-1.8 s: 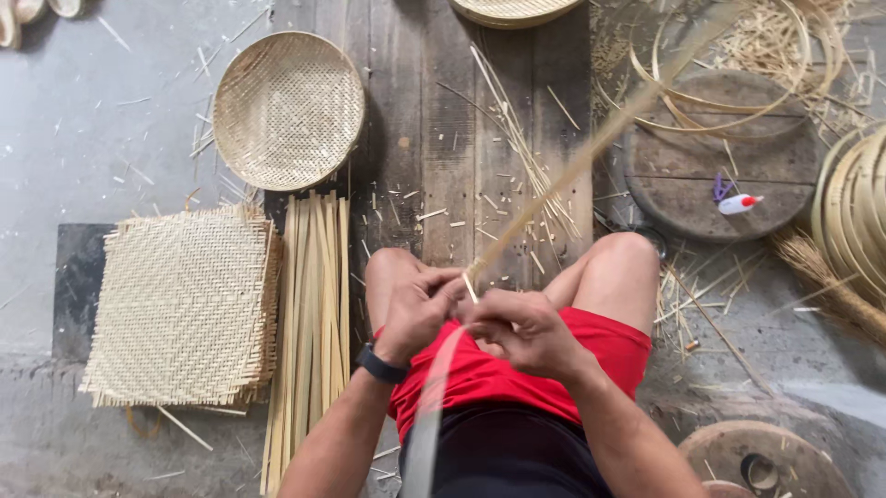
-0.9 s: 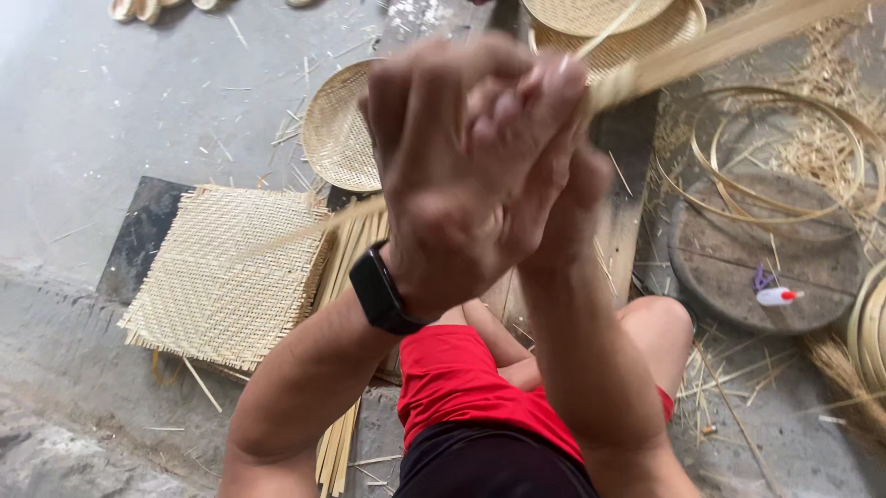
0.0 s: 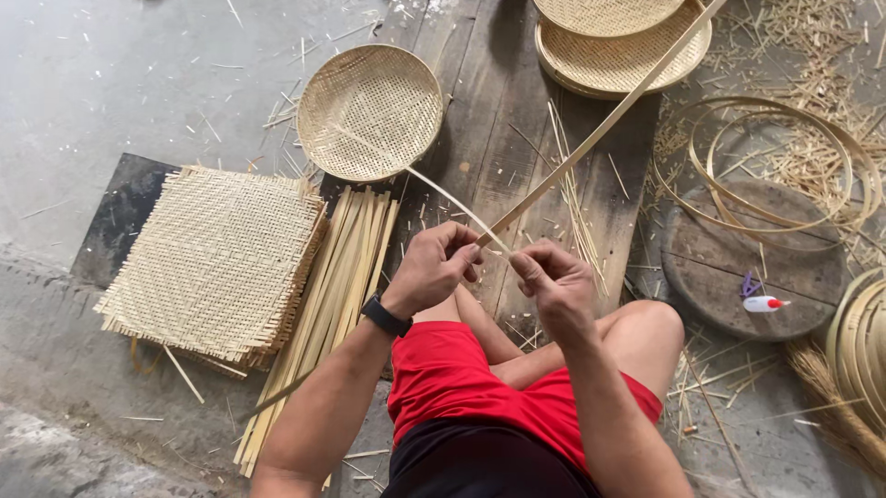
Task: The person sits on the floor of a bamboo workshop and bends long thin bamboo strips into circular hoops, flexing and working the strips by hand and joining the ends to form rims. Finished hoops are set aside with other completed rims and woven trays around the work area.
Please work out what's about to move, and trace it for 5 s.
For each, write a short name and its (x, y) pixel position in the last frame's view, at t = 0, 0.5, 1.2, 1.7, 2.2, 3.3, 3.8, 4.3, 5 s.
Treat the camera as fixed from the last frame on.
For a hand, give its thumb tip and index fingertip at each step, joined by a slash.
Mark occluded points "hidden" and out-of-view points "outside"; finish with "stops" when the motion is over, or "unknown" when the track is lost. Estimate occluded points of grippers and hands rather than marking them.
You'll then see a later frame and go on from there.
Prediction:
long bamboo strip with bound joint (hoop rim): (487, 238) (514, 261) (540, 278) (545, 268) (559, 301) (581, 312) (538, 329) (539, 323) (539, 341)
thin bamboo binding strip: (436, 191) (433, 211) (549, 396) (549, 364) (545, 272) outside outside (847, 307) (638, 367)
left hand: (475, 248)/(480, 246) (508, 263)/(493, 278) (536, 283)/(540, 273) (539, 280)/(540, 265) (551, 306)/(544, 302) (457, 318)/(453, 313) (311, 302)/(331, 306) (149, 194)/(184, 179) (531, 283)/(522, 295)
right hand: (517, 254)/(512, 259) (506, 282)/(507, 281) (541, 295)/(540, 320) (542, 344)/(542, 361) (549, 259)/(548, 259) outside unknown

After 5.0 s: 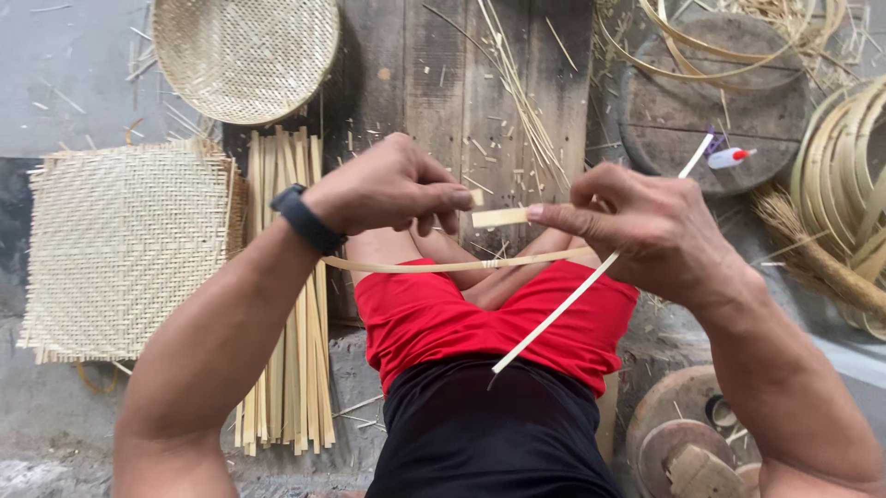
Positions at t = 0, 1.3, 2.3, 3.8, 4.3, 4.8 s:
long bamboo strip with bound joint (hoop rim): (490, 263) (423, 247) (500, 27) (542, 78) (581, 145) (559, 99)
thin bamboo binding strip: (602, 267) (546, 288) (688, 36) (594, 97) stops
thin bamboo binding strip: hidden hidden hidden (501, 197) (457, 170) (489, 216)
left hand: (466, 197)/(462, 213) (459, 84)/(477, 109) (364, 103)/(389, 103) (453, 202)/(470, 209) (480, 223)/(490, 215) (470, 201)/(479, 214)
right hand: (568, 217)/(538, 211) (477, 233)/(500, 222) (695, 98)/(715, 74) (515, 198)/(519, 195) (515, 216)/(543, 195) (526, 268)/(530, 279)

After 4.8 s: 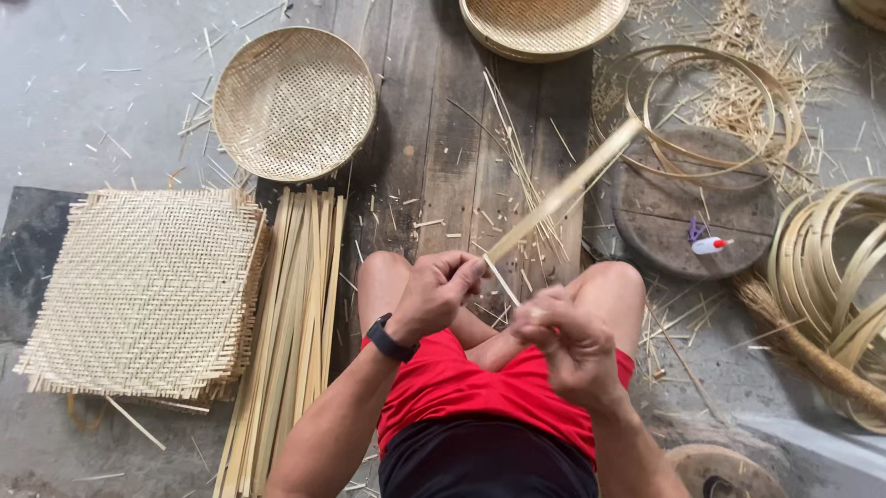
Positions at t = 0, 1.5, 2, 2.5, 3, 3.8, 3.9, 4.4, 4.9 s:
long bamboo strip with bound joint (hoop rim): (565, 190) (643, 301) (573, 130) (652, 302) (571, 186) (704, 189) (515, 86) (616, 326) (604, 295)
thin bamboo binding strip: (504, 282) (495, 313) (478, 299) (498, 317) (497, 348) (448, 234) (467, 254) (489, 249) (481, 256)
left hand: (484, 269)/(491, 281) (519, 347)/(521, 354) (490, 307)/(500, 295) (519, 351)/(528, 353) (481, 288)/(492, 271) (460, 262)/(456, 243) (453, 263)/(452, 250) (477, 263)/(485, 253) (471, 264)/(470, 261)
right hand: (536, 332)/(539, 342) (496, 268)/(486, 280) (492, 318)/(486, 305) (489, 294)/(489, 306) (503, 338)/(495, 328) (464, 234)/(459, 237) (474, 244)/(477, 247) (496, 237)/(497, 237) (491, 271)/(486, 264)

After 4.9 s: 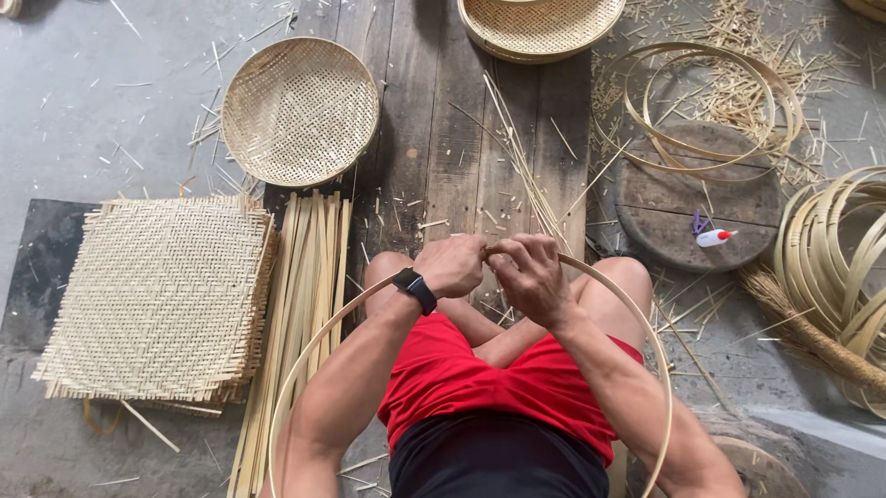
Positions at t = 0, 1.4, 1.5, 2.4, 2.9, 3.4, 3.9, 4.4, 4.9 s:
long bamboo strip with bound joint (hoop rim): (609, 286) (355, 294) (353, 252) (398, 144) (532, 127) (590, 109) (525, 88) (507, 129) (492, 135)
thin bamboo binding strip: (486, 250) (524, 266) (523, 267) (536, 258) hidden hidden hidden hidden hidden
left hand: (476, 259)/(476, 256) (513, 240)/(510, 256) (513, 240)/(504, 260) (525, 262)/(529, 288) (458, 210)/(472, 207) (445, 193)/(450, 205) (355, 193)/(369, 196) (379, 203)/(397, 226) (389, 209)/(403, 232)
right hand: (496, 265)/(491, 257) (528, 261)/(532, 264) (526, 262)/(531, 264) (538, 238)/(536, 245) (526, 231)/(522, 237) (508, 218)/(532, 173) (659, 224)/(610, 226) (647, 199)/(622, 219) (625, 174)/(604, 203)

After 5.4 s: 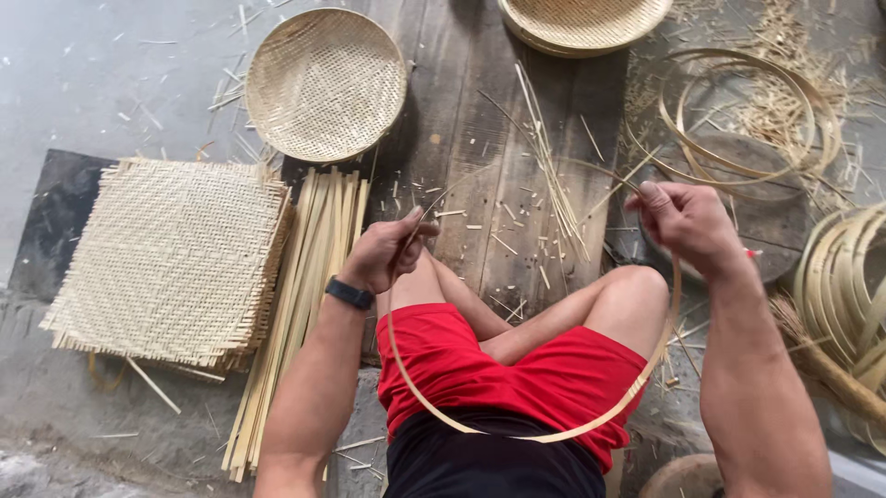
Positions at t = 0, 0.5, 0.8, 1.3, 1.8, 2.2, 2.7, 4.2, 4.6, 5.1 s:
long bamboo strip with bound joint (hoop rim): (533, 156) (620, 163) (604, 190) (598, 141) (788, 110) (740, 169) stops
long flat bamboo strip: hidden hidden hidden hidden (325, 316) (306, 313) (298, 216) (455, 141) (504, 144) (451, 158)
long flat bamboo strip: hidden hidden hidden hidden hidden hidden hidden (305, 304) (258, 254) (379, 204)
left hand: (416, 209)/(435, 235) (442, 153)/(466, 230) (446, 164)/(457, 233) (421, 222)/(433, 216) (339, 368)/(314, 362) (302, 354)/(297, 359) (309, 316)/(317, 309) (296, 371)/(290, 373) (304, 352)/(303, 345) (397, 269)/(404, 266)
right hand: (637, 187)/(636, 199) (474, 224)/(480, 204) (462, 221)/(487, 218) (633, 135)/(634, 146) (802, 199)/(788, 206) (603, 227)/(600, 229) (488, 302)/(481, 295) (495, 289)/(490, 306) (502, 282)/(492, 297) (472, 296)/(466, 299)

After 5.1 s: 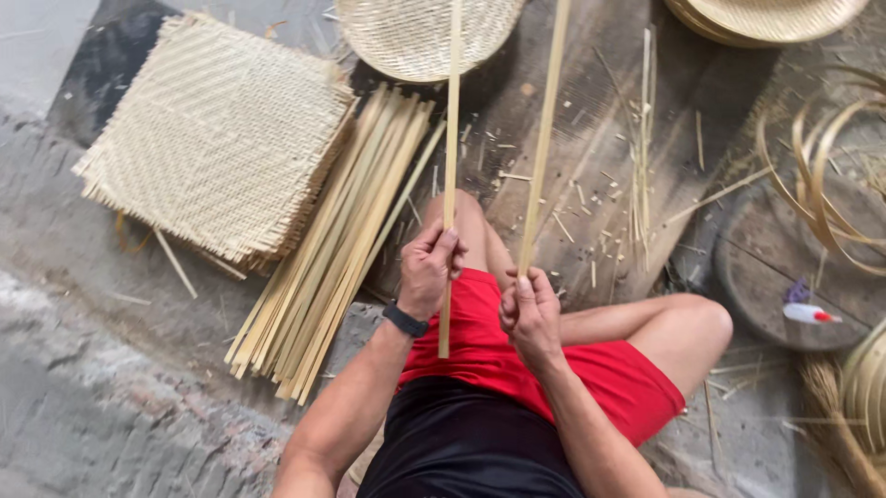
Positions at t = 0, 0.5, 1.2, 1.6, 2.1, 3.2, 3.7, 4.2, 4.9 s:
long flat bamboo strip: (545, 125) (704, 190) (711, 229) (744, 256) (714, 253) (640, 185) (630, 153) (647, 162) (609, 110)
long flat bamboo strip: (451, 152) (502, 287) (569, 287) (568, 315) (478, 345) (454, 325) (437, 309) (431, 316) (411, 320)
thin bamboo sliver: hidden hidden hidden hidden (674, 222) (636, 220) (615, 276) (769, 381) hidden
left hand: (453, 229)/(460, 227) (389, 347)/(404, 340) (574, 287)/(578, 292) (582, 311)/(588, 318) (573, 307)/(582, 310) (523, 265)/(531, 272) (517, 237)/(524, 242) (516, 248)/(521, 259) (469, 250)/(477, 257)
right hand: (521, 280)/(513, 281) (627, 269)/(619, 255) (618, 304)/(613, 297) (636, 296)/(633, 296) (631, 288)/(628, 289) (609, 282)/(616, 280) (610, 261)/(606, 256) (746, 390)/(762, 378) (675, 220)/(672, 218)

